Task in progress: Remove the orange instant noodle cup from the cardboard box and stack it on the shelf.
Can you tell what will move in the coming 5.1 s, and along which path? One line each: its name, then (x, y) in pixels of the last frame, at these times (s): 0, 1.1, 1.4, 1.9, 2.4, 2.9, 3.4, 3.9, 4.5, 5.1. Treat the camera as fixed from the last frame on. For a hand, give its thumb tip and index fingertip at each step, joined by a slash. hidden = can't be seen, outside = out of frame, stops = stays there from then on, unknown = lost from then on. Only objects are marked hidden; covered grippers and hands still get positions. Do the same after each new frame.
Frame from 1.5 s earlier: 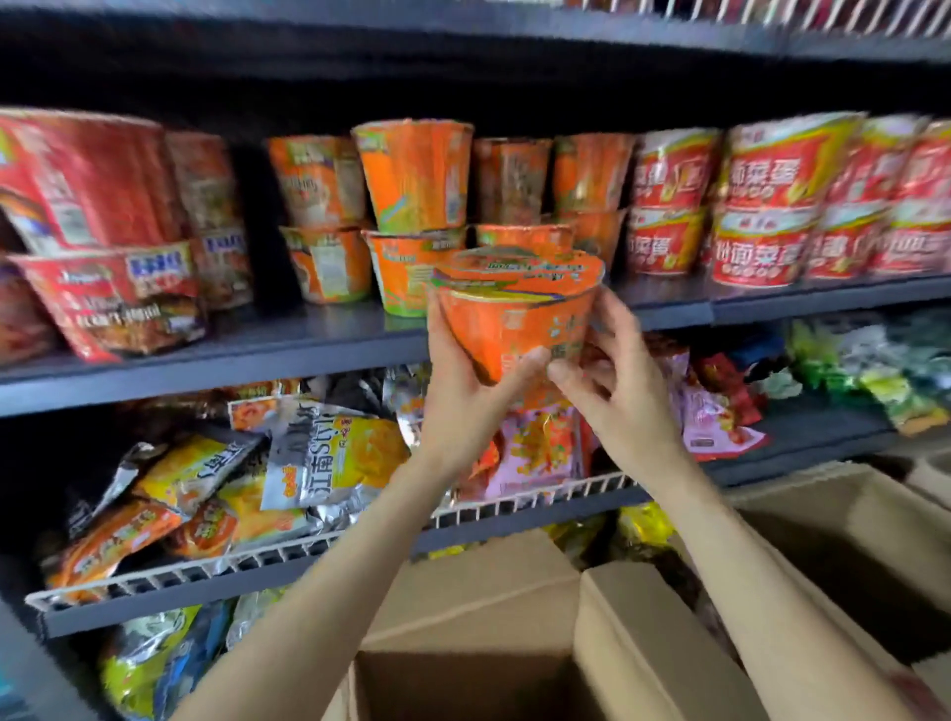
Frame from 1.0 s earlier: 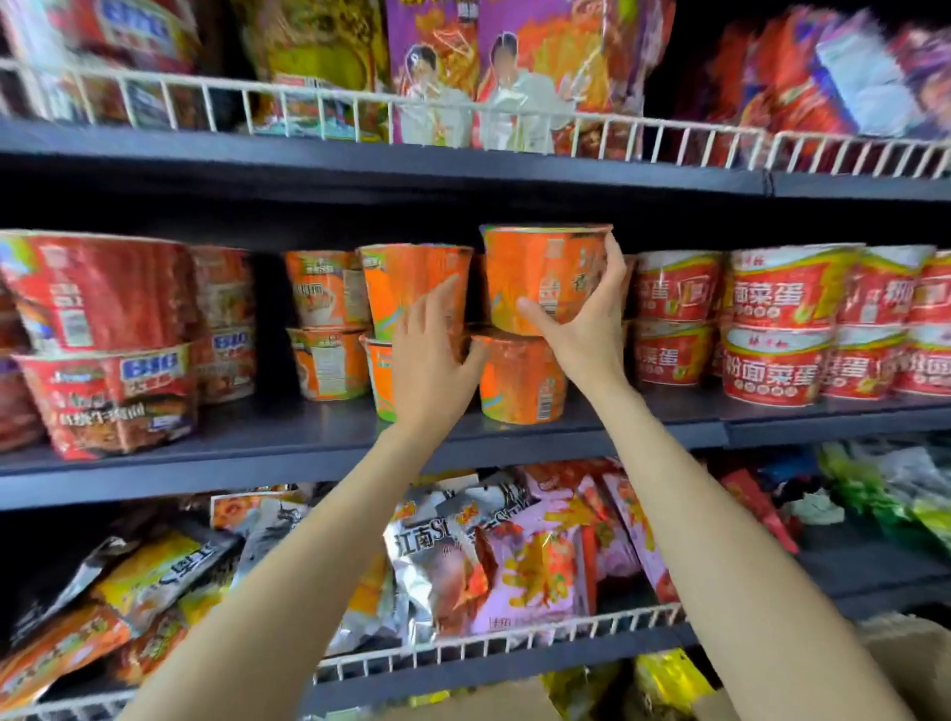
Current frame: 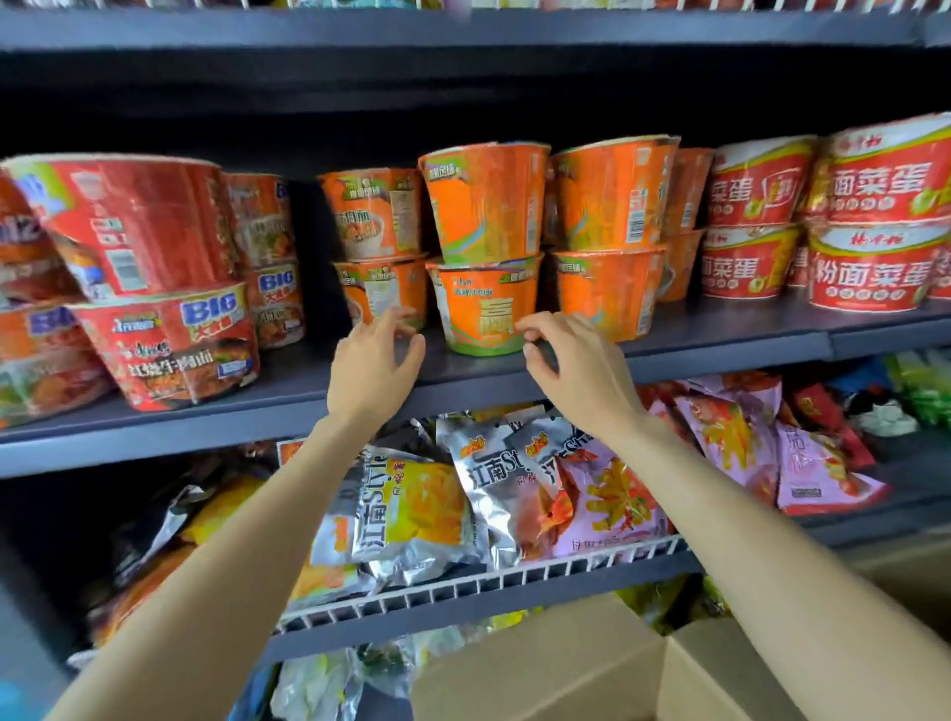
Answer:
orange instant noodle cup: (373, 213) (374, 212) (355, 214) (345, 217) (353, 217) (360, 214) (355, 216) (342, 217) stops
orange instant noodle cup: (382, 291) (371, 295) (364, 299) (354, 298) (364, 299) (356, 298) (356, 299) (351, 298) (347, 299) (343, 299)
left hand: (418, 331)/(412, 309) (343, 287)/(343, 251) (329, 293)/(343, 254) (330, 294)/(310, 247) (328, 257)/(309, 214) (335, 239)/(317, 199) (343, 285)/(322, 232) (334, 266)/(323, 244) (330, 274)/(313, 226) (329, 270)/(315, 223)
right hand: (529, 343)/(520, 327) (375, 296)/(389, 255) (367, 294)/(378, 258) (375, 262)/(388, 243) (371, 245)/(392, 211) (362, 256)/(384, 197) (371, 273)/(374, 210) (371, 270)/(391, 221) (356, 279)/(380, 244) (352, 278)/(377, 213)

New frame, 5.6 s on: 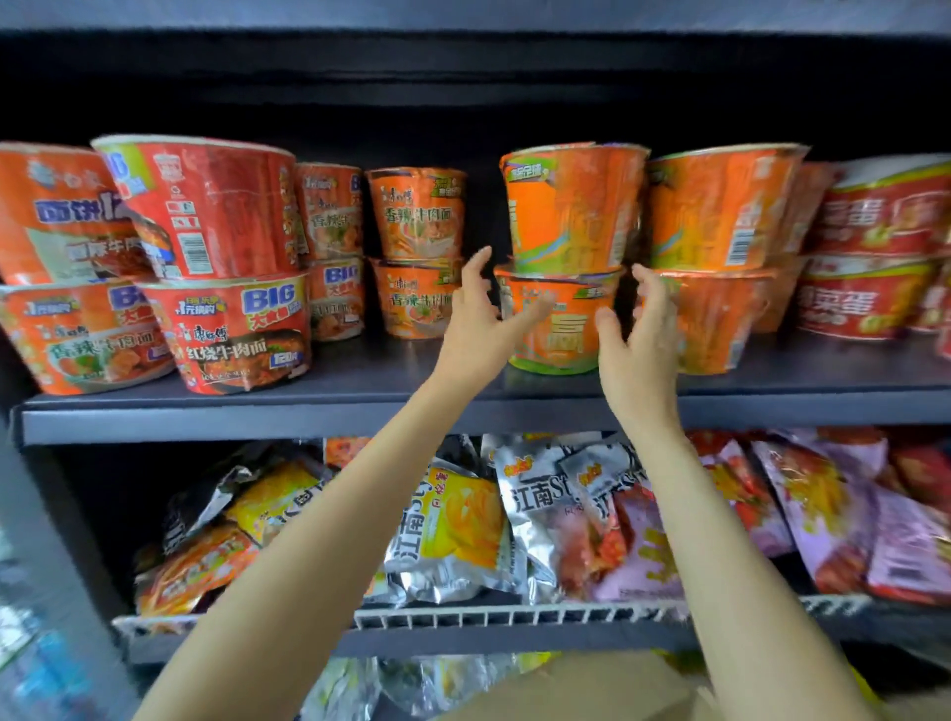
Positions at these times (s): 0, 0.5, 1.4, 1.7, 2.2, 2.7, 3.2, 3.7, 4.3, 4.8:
orange instant noodle cup: (574, 210) (508, 208) (393, 213) (393, 213) (409, 214) (397, 213) (387, 214) (393, 213) (386, 212) (386, 212)
orange instant noodle cup: (557, 320) (515, 335) (407, 325) (410, 324) (414, 328) (403, 327) (399, 327) (403, 327) (395, 325) (395, 325)
left hand: (560, 291)/(492, 247) (462, 297)/(425, 262) (387, 308)/(345, 259) (367, 282)/(317, 229) (402, 291)/(346, 217) (391, 303)/(341, 219) (383, 300)/(330, 222) (384, 303)/(334, 229) (554, 285)/(553, 259) (503, 265)/(508, 233)
right hand: (610, 305)/(633, 263) (554, 324)/(595, 257) (408, 324)/(453, 262) (439, 274)/(469, 227) (429, 238)/(483, 182) (410, 245)/(457, 194) (393, 248)/(444, 202) (406, 258)/(456, 213) (594, 292)/(588, 249) (581, 297)/(585, 244)

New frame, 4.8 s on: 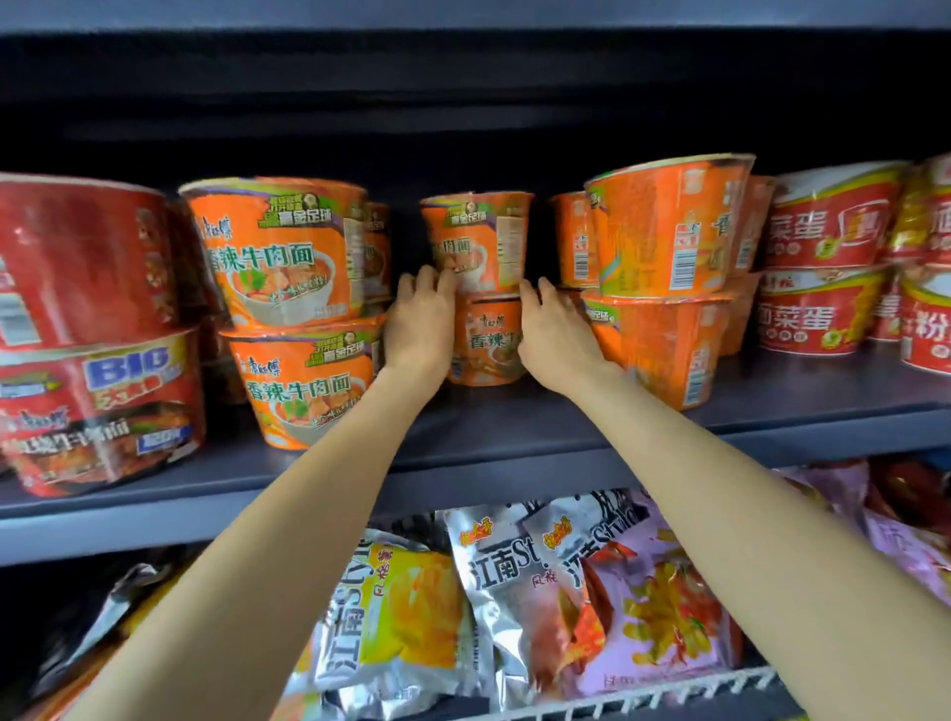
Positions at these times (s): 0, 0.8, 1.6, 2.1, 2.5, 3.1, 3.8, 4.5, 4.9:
orange instant noodle cup: (669, 227) (669, 227) (669, 227) (669, 227) (669, 227) (639, 228) (496, 232) (463, 243) (461, 245)
orange instant noodle cup: (666, 346) (666, 346) (666, 346) (666, 346) (666, 346) (628, 360) (498, 364) (471, 372) (470, 373)
orange instant noodle cup: (477, 241) (459, 243) (459, 237) (452, 241) (452, 244) (467, 238) (467, 238) hidden hidden
left hand: (436, 304)/(439, 268) (444, 348)/(443, 307) (453, 334)/(445, 286) (452, 336)/(442, 287) (459, 328)/(447, 285) (692, 327)/(577, 280) (503, 337)/(424, 282) (425, 352)/(403, 300) (437, 328)/(426, 315)
right hand: (526, 333)/(525, 275) (487, 267)/(504, 211) (443, 265)/(514, 206) (442, 280)/(509, 215) (482, 292)/(500, 239) (705, 290)/(699, 277) (527, 292)/(560, 265) (446, 260)/(531, 208) (462, 277)/(527, 209)

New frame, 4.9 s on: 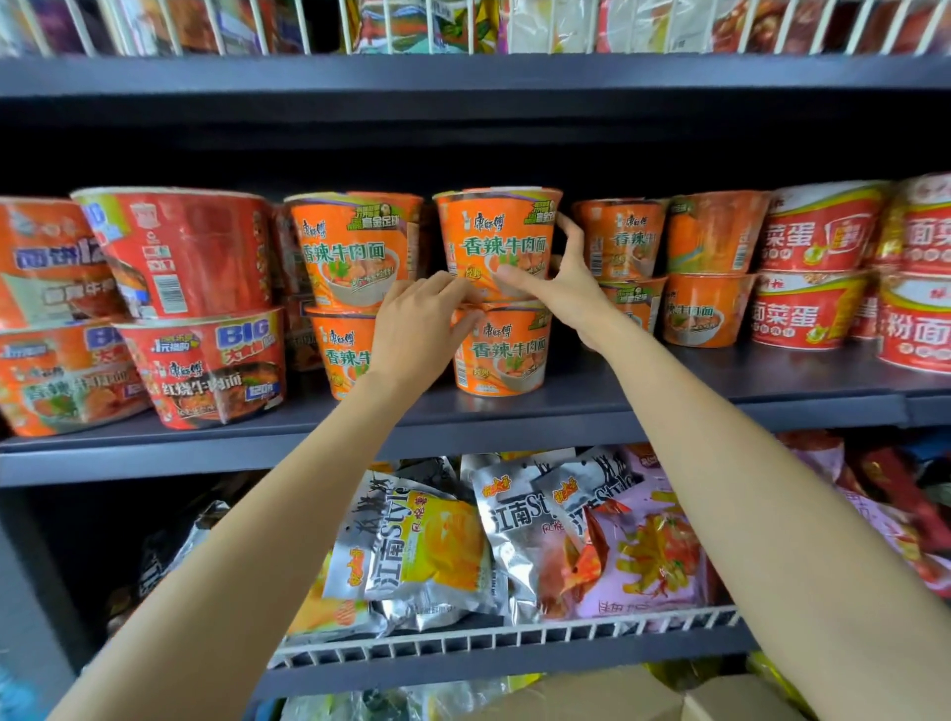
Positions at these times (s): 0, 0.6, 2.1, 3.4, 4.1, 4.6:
orange instant noodle cup: (620, 239) (620, 239) (588, 240) (593, 240) (575, 232) (569, 233)
orange instant noodle cup: (630, 306) (630, 306) (592, 320) (625, 304) (621, 313) (618, 314)
left hand: (477, 311)/(468, 301) (496, 322)/(482, 290) (509, 348)/(483, 300) (643, 318)/(637, 286) (599, 310)/(590, 269) (589, 316)/(584, 270)
right hand: (499, 272)/(552, 216) (611, 293)/(629, 255) (601, 332)/(618, 279) (681, 307)/(681, 274) (588, 245)/(631, 186) (594, 258)/(634, 193)

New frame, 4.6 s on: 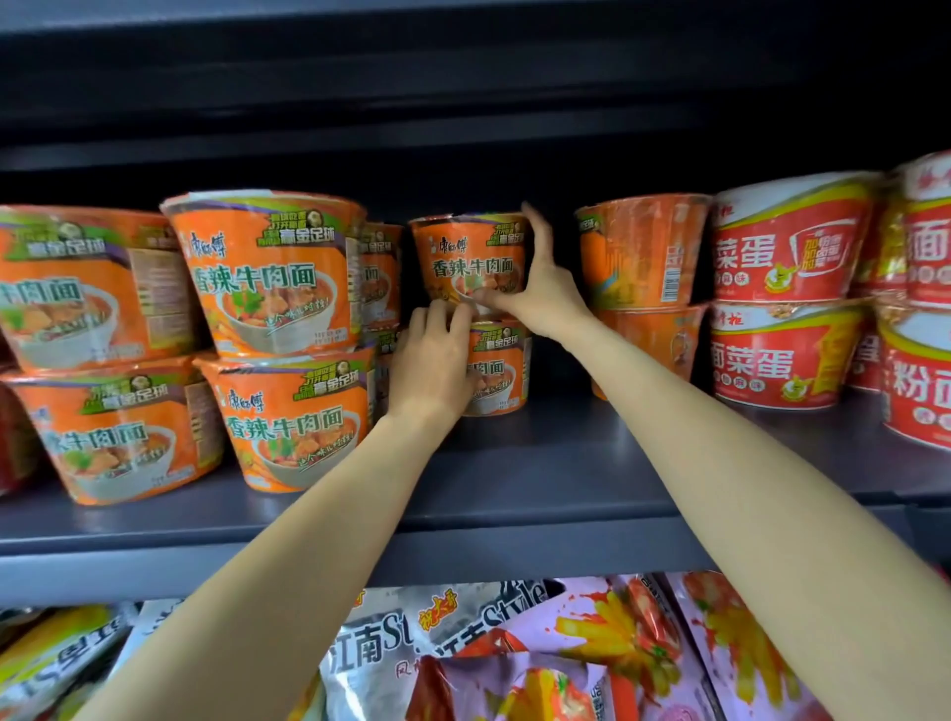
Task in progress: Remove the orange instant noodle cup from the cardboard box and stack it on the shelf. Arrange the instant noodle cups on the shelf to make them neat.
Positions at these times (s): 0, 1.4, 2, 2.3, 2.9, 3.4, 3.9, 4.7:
orange instant noodle cup: (642, 253) (613, 252) (550, 252) (477, 258) (466, 260) stops
orange instant noodle cup: (654, 345) (610, 376) (545, 393) (488, 404) (489, 402) (482, 406) (481, 405) (452, 408)
left hand: (472, 367)/(463, 306) (602, 334)/(542, 280) (558, 362)/(479, 277) (478, 377)/(414, 283) (516, 409)/(384, 298) (501, 417)/(385, 305) (497, 413)/(390, 306) (546, 420)/(564, 374)
right hand: (473, 291)/(525, 205) (642, 319)/(668, 258) (561, 375)/(616, 280) (492, 385)/(547, 289) (435, 292)/(571, 184) (450, 308)/(545, 219) (442, 309)/(533, 232) (570, 384)/(579, 330)

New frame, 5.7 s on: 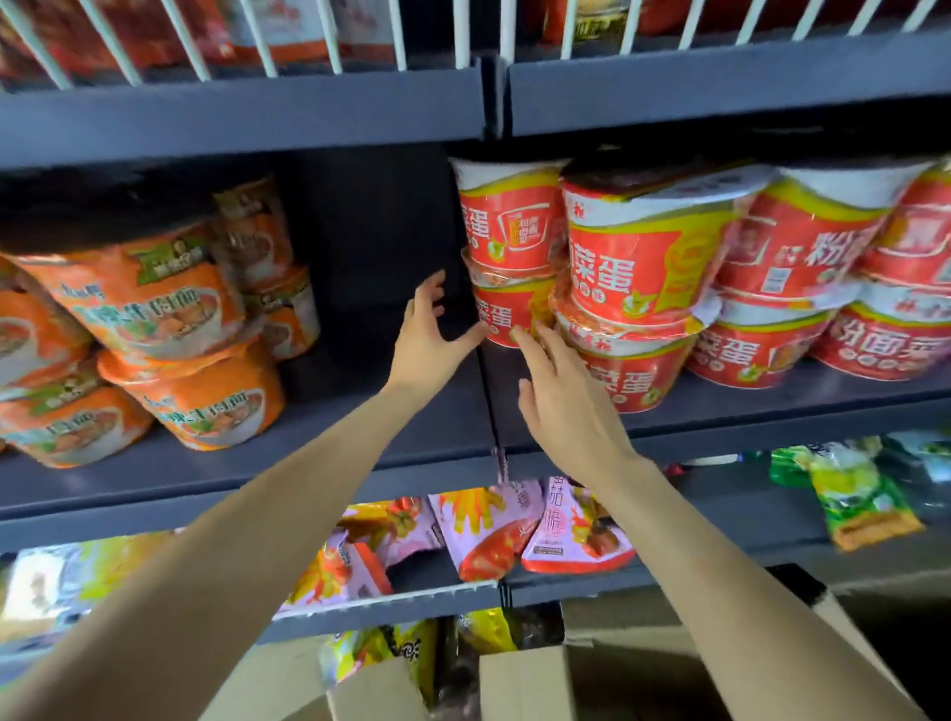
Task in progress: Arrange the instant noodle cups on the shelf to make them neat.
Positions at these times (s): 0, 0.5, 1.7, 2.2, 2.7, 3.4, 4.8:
red and white instant noodle cup: (511, 216) (515, 211) (517, 203) (517, 205) (514, 204) (511, 211) (500, 244)
red and white instant noodle cup: (511, 305) (502, 307) (504, 303) (490, 306) (499, 312) (500, 316) (483, 328)
red and white instant noodle cup: (654, 248) (654, 248) (654, 248) (654, 248) (654, 248) (654, 248) (634, 239)
left hand: (490, 320)/(441, 270) (504, 293)/(459, 233) (500, 281)/(476, 251) (482, 264)/(459, 228) (476, 251)/(482, 203) (486, 267)/(478, 203) (603, 328)/(565, 261)
right hand: (529, 389)/(526, 330) (490, 337)/(526, 270) (494, 328)/(540, 257) (491, 332)/(511, 266) (504, 291)/(520, 191) (479, 267)/(518, 161) (614, 294)/(722, 239)

